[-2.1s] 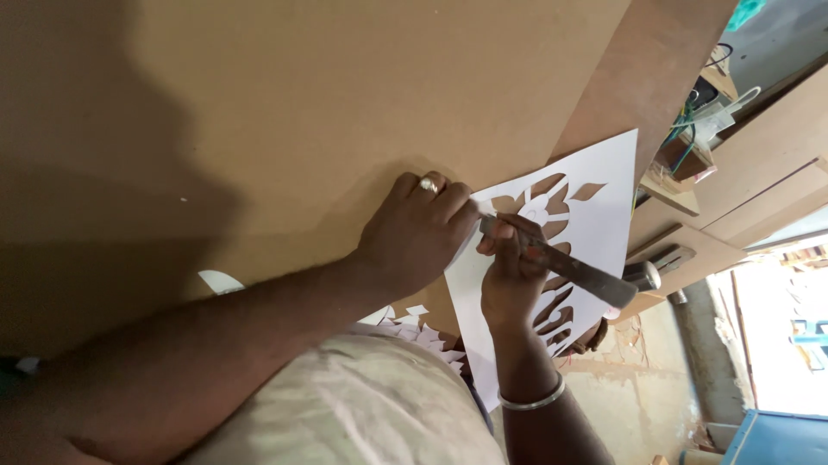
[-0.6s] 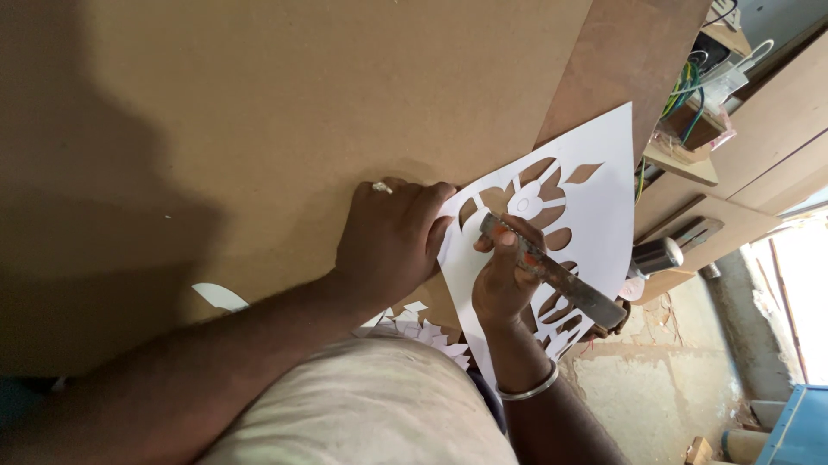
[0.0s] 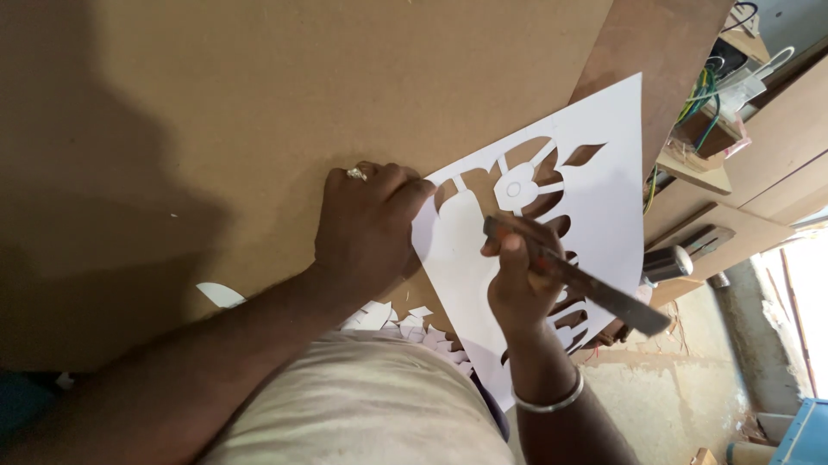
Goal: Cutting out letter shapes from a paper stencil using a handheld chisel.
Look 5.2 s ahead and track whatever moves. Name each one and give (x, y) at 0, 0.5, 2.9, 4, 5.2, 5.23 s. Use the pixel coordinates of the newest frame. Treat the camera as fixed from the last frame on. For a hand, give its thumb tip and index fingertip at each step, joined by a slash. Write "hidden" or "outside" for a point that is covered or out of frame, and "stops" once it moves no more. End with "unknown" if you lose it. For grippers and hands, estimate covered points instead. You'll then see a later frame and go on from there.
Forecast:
white paper stencil with cut-out letters: (550, 239) (551, 247) (585, 99) (565, 103) stops
flat metal chisel with orange mark: (576, 278) (564, 214) hidden (549, 203) (544, 195) (543, 195)
left hand: (415, 230)/(428, 188) (419, 215)/(443, 178) (437, 235)/(439, 175) (442, 236)/(441, 177) stops
right hand: (511, 238)/(506, 222) (490, 193)/(486, 186) unknown

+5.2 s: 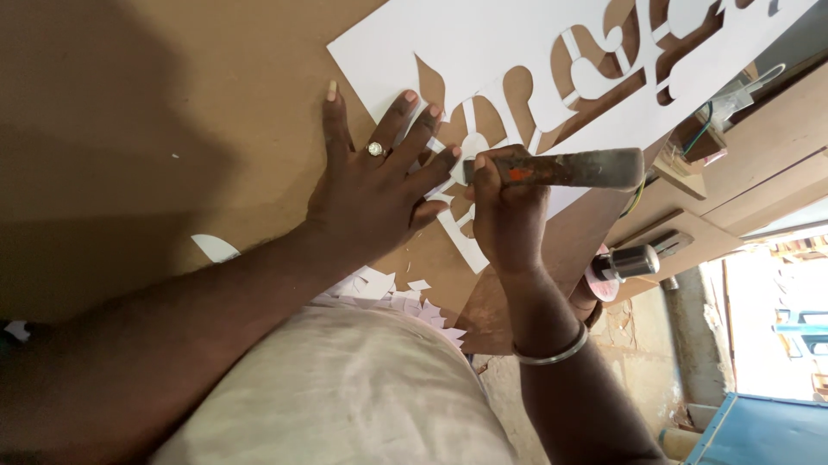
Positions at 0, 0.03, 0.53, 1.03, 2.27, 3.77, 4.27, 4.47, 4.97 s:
white paper stencil with cut-out letters: (589, 75) (589, 75) (586, 74) (580, 84) (599, 183) (596, 170) (586, 171) (583, 170) (578, 163)
flat metal chisel with orange mark: (556, 169) (555, 169) (544, 166) (536, 248) (548, 165) (536, 152) (513, 151) (504, 153) (493, 152)
left hand: (445, 211)/(453, 149) (445, 211)/(453, 150) (442, 209)/(452, 148) (429, 187)/(460, 144) (442, 158)/(464, 59) (445, 136)/(410, 124) (442, 135)/(421, 124) (439, 140)/(400, 143) (436, 137)/(414, 135)
right hand: (481, 161)/(478, 169) (481, 160)/(478, 169) (474, 166)/(473, 169) (477, 206)/(480, 193) (468, 165)/(463, 176) (459, 164)/(456, 171) (450, 175)/(449, 179) (444, 177)/(450, 187) (437, 183)/(443, 183)

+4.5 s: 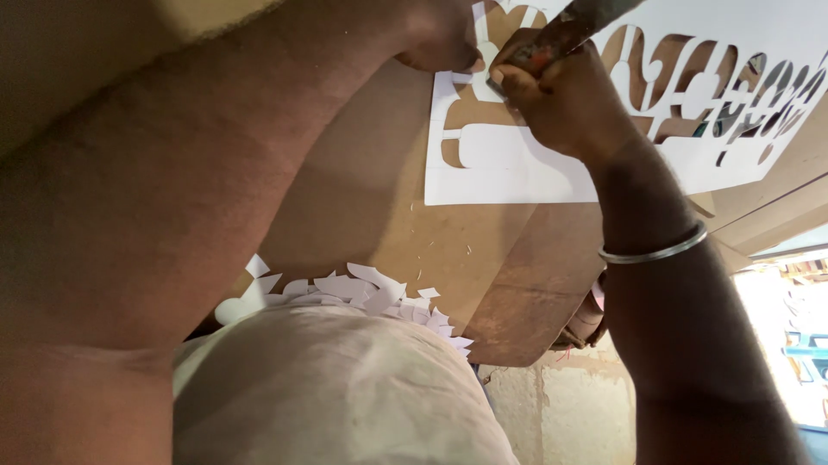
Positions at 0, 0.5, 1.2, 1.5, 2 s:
flat metal chisel with orange mark: (568, 31) (556, 31) (607, 62) (613, 58) (617, 60)
left hand: (480, 58)/(435, 68) (475, 60)/(448, 63) (479, 56)/(466, 52) (478, 53)/(458, 57) (478, 52)/(453, 53)
right hand: (496, 68)/(500, 83) (489, 73)/(492, 80) (502, 75)/(506, 70) (503, 71)/(510, 60) (505, 75)/(513, 68)

